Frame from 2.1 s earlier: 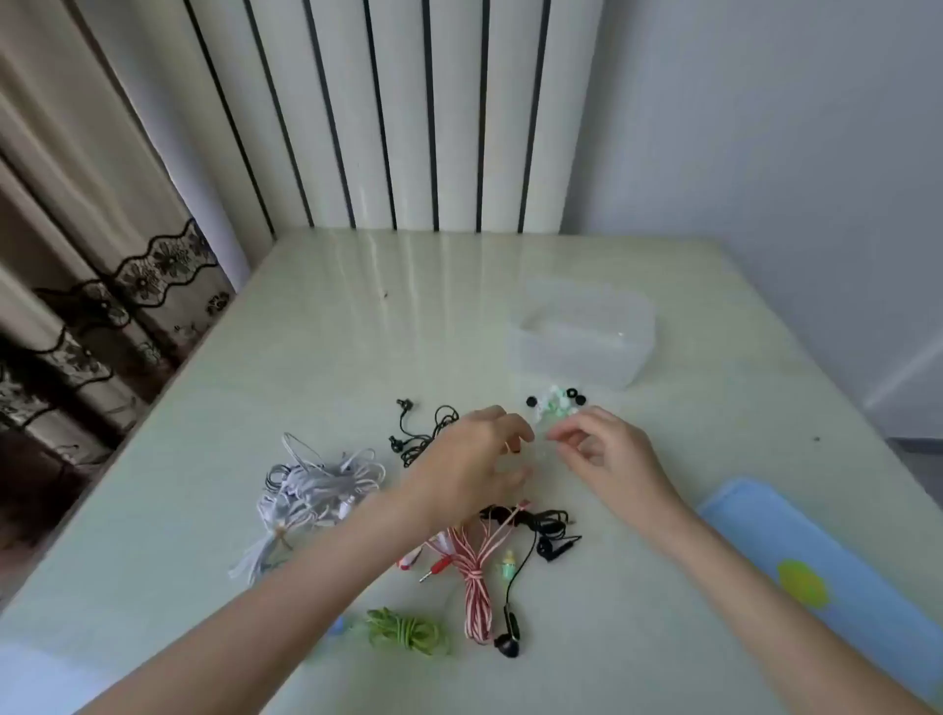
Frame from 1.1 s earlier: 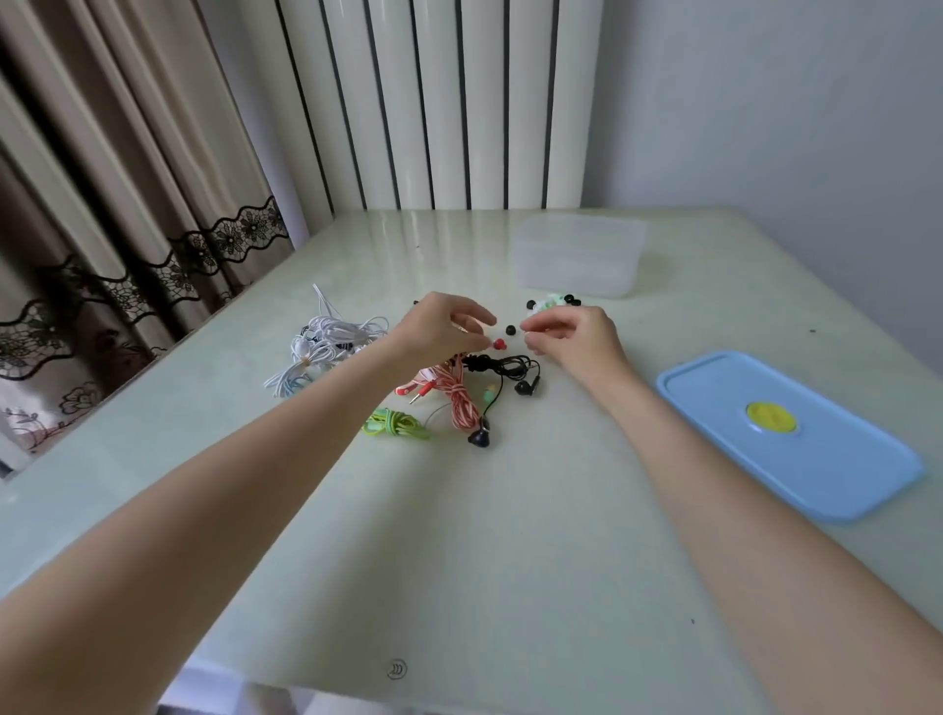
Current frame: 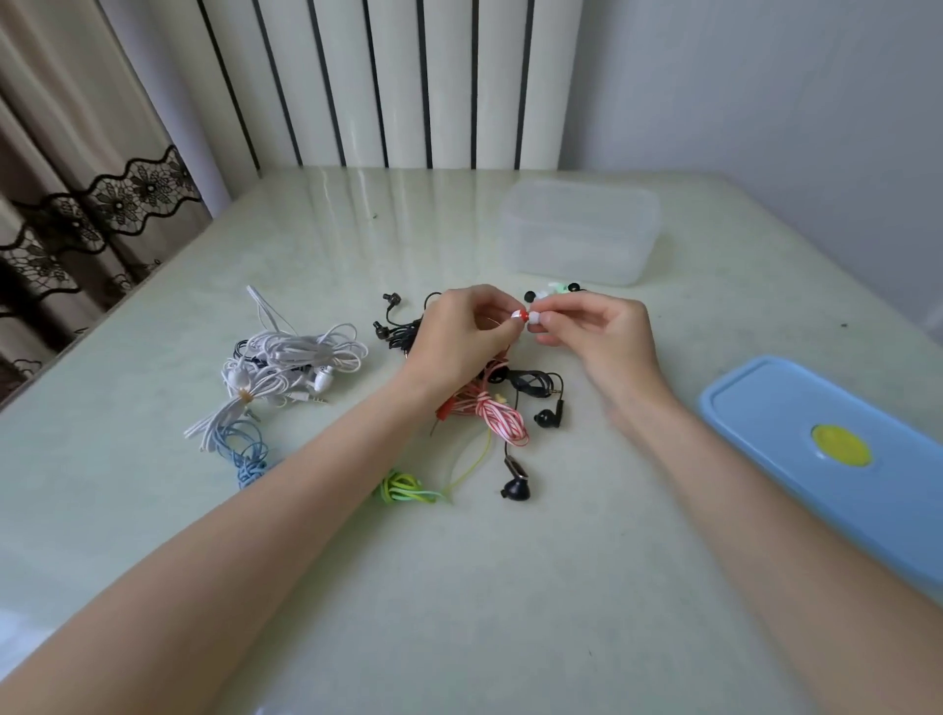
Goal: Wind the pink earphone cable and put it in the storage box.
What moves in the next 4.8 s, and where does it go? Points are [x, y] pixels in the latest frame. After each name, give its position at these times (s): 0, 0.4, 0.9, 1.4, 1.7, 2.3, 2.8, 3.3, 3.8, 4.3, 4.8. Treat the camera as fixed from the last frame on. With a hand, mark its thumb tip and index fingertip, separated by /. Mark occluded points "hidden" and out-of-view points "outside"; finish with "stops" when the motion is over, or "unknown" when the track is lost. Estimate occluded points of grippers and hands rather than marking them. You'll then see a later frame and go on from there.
white ear tip: [533, 317] [529, 321] [533, 324] [531, 317] [529, 313] [536, 318] [534, 320] [532, 320] [523, 319] [509, 310] hidden
left hand: [518, 316]/[524, 314] [521, 324]/[525, 321] [525, 328]/[531, 323] [517, 315]/[527, 303] [525, 313]/[530, 312] [529, 330]/[530, 318] [528, 328]/[526, 318] [527, 329]/[524, 322] [527, 318]/[534, 294] [521, 309]/[536, 302] [518, 293]/[528, 285]
right hand: [540, 318]/[533, 307] [531, 322]/[530, 309] [540, 322]/[532, 312] [623, 291]/[607, 282] [551, 315]/[540, 299] [539, 323]/[535, 311] [539, 325]/[534, 311] [540, 330]/[539, 306] [557, 279]/[539, 275] [539, 306]/[527, 305] [550, 309]/[549, 302]

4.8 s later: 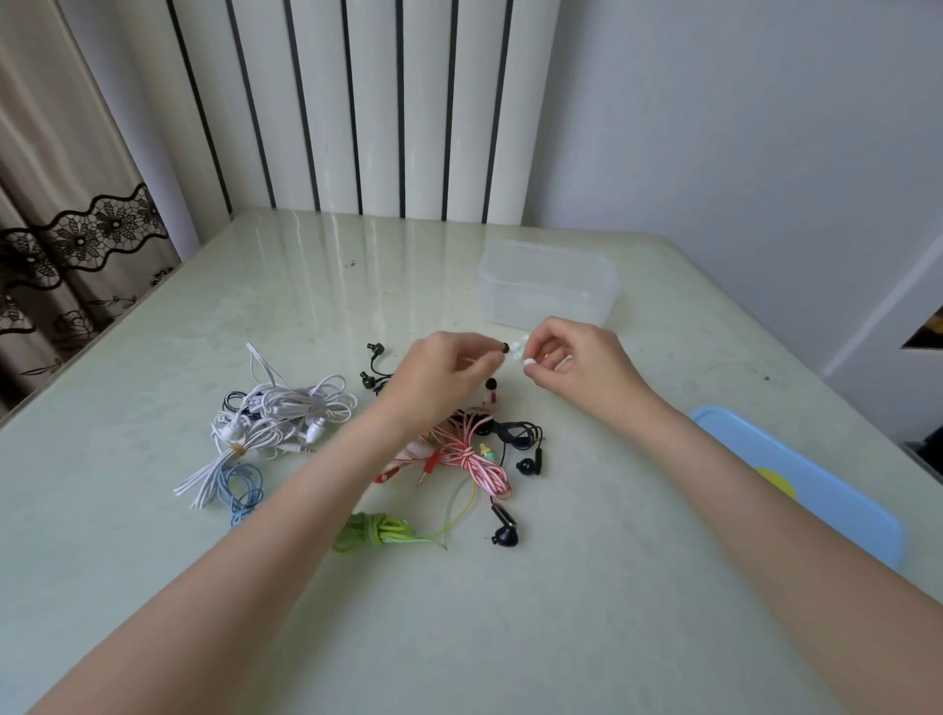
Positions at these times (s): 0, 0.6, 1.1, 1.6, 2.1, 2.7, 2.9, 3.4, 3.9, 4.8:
pink earphones: [464, 453] [464, 450] [459, 449] [452, 452] [462, 452] [455, 426] [455, 430] stops
white ear tip: [529, 363] [485, 404] [481, 417] [509, 397] [470, 409] [523, 354] [513, 364] [514, 361] [513, 365] [514, 369]
left hand: [501, 352]/[508, 344] [441, 444]/[429, 438] [389, 432]/[393, 429] [437, 365]/[414, 371] [435, 396]/[421, 398] [504, 352]/[513, 365] [497, 354]/[509, 360] [496, 365]/[499, 363] [504, 368]/[507, 362] [506, 379]/[507, 370]
right hand: [527, 365]/[528, 360] [494, 399]/[495, 398] [482, 420]/[482, 413] [512, 400]/[508, 390] [472, 411]/[467, 402] [528, 358]/[527, 348] [519, 365]/[518, 353] [520, 365]/[512, 354] stops

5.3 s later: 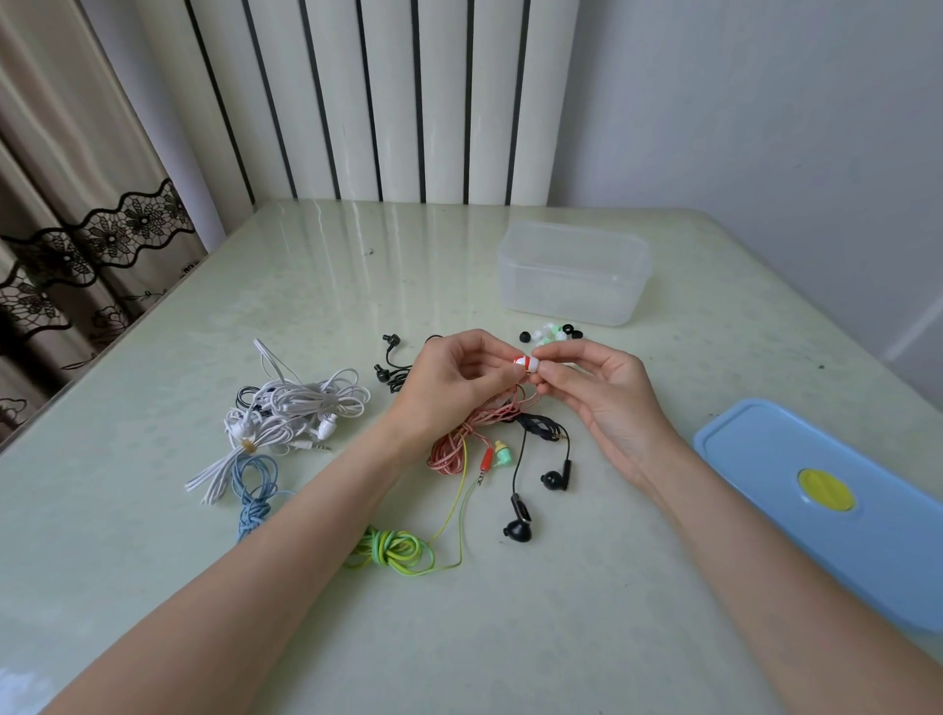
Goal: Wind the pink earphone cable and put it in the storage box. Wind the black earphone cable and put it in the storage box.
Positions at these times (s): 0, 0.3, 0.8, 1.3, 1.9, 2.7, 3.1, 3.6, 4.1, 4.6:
pink earphones: [470, 431] [469, 431] [472, 426] [472, 429] [469, 424] [541, 221] [572, 122] [577, 292] stops
black earphones: [538, 427] [538, 427] [538, 427] [538, 427] [538, 427] [538, 427] [538, 427] [538, 427] [541, 431] [525, 410]
white ear tip: [533, 364] [532, 360] [524, 357] [522, 361] [505, 346] hidden hidden hidden hidden hidden
black ear tip: [510, 374] [510, 374] [510, 374] [510, 374] [510, 374] [510, 374] [510, 374] [510, 374] [531, 358] [565, 341]
left hand: [522, 372]/[527, 366] [523, 370]/[523, 363] [517, 364]/[519, 355] [525, 375]/[511, 369] [519, 363]/[518, 347] [553, 210]/[549, 208] [481, 275]/[492, 271] [481, 342]/[504, 349] [550, 442]/[590, 444] [562, 357]/[540, 351]
right hand: [538, 368]/[535, 357] [535, 368]/[533, 352] [538, 363]/[535, 342] [560, 355]/[548, 345] [515, 371]/[507, 358] [546, 278]/[551, 241] [600, 141]/[591, 120] [595, 250]/[580, 241] [540, 366]/[527, 361] [566, 345]/[571, 333]

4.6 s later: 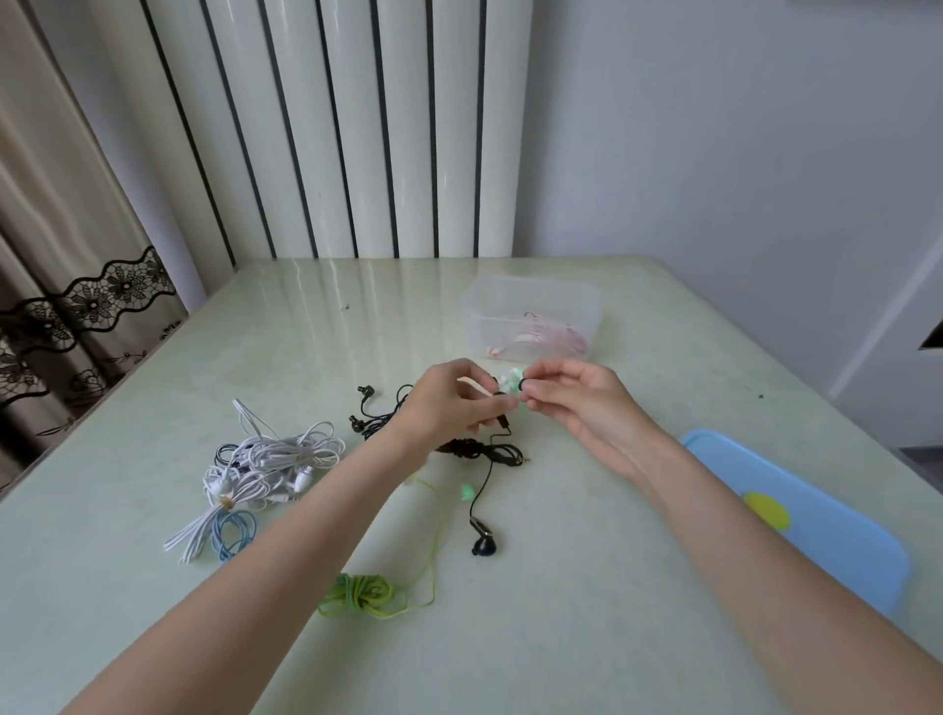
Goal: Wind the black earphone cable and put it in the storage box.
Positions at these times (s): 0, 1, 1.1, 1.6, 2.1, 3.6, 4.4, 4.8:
black ear tip: [523, 385] [504, 383] [503, 385] [506, 389] [496, 392] [481, 411] hidden hidden
black ear tip: [491, 381] [491, 381] [491, 381] [491, 381] [491, 381] [507, 431] [500, 387] [498, 390]
left hand: [520, 400]/[500, 395] [503, 395]/[494, 389] [505, 397]/[493, 388] [503, 399]/[503, 388] [499, 401]/[494, 380] [491, 535]/[506, 517] [480, 384]/[504, 386] [488, 394]/[498, 387]
right hand: [524, 388]/[527, 377] [508, 382]/[502, 376] [508, 384]/[502, 378] [510, 386]/[504, 380] [503, 395]/[495, 387] [507, 444]/[503, 428] [505, 391]/[501, 381] [504, 393]/[496, 383]

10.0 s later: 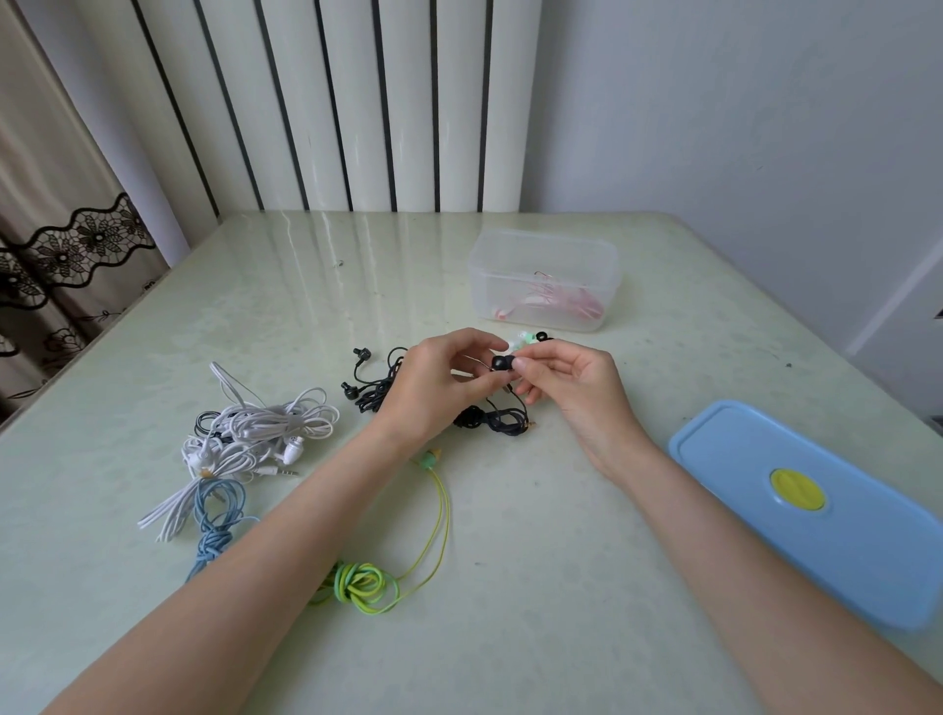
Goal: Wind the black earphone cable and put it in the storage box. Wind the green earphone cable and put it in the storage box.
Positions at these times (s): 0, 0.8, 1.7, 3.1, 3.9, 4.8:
black earphones: [492, 417] [477, 407] [547, 200] [554, 295] stops
green earphones: [358, 584] [358, 584] [358, 584] [349, 577] [439, 496] [432, 497]
green ear tip: hidden hidden hidden hidden [539, 350] [511, 346]
left hand: [510, 374]/[510, 350] [481, 348]/[482, 332] [524, 212]/[511, 219] [424, 386]/[450, 395] [505, 348]/[503, 342] [504, 356]/[502, 343]
right hand: [515, 362]/[512, 358] [475, 386]/[478, 380] [571, 184]/[554, 174] [466, 390]/[474, 368] [545, 349]/[543, 351] [515, 346]/[510, 337]

